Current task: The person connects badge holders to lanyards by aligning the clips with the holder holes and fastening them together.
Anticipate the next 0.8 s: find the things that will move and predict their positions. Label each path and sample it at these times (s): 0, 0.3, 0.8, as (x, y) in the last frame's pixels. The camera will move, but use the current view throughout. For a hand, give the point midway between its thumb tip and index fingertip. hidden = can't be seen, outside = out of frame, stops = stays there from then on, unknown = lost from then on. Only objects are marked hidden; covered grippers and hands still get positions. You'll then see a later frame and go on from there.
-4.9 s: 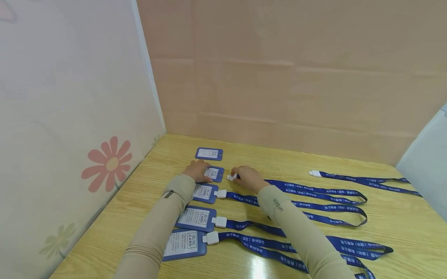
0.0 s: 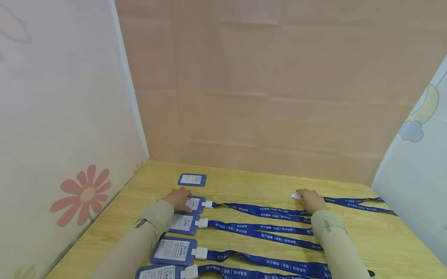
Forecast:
right hand: (304, 199) (305, 201) (309, 191)

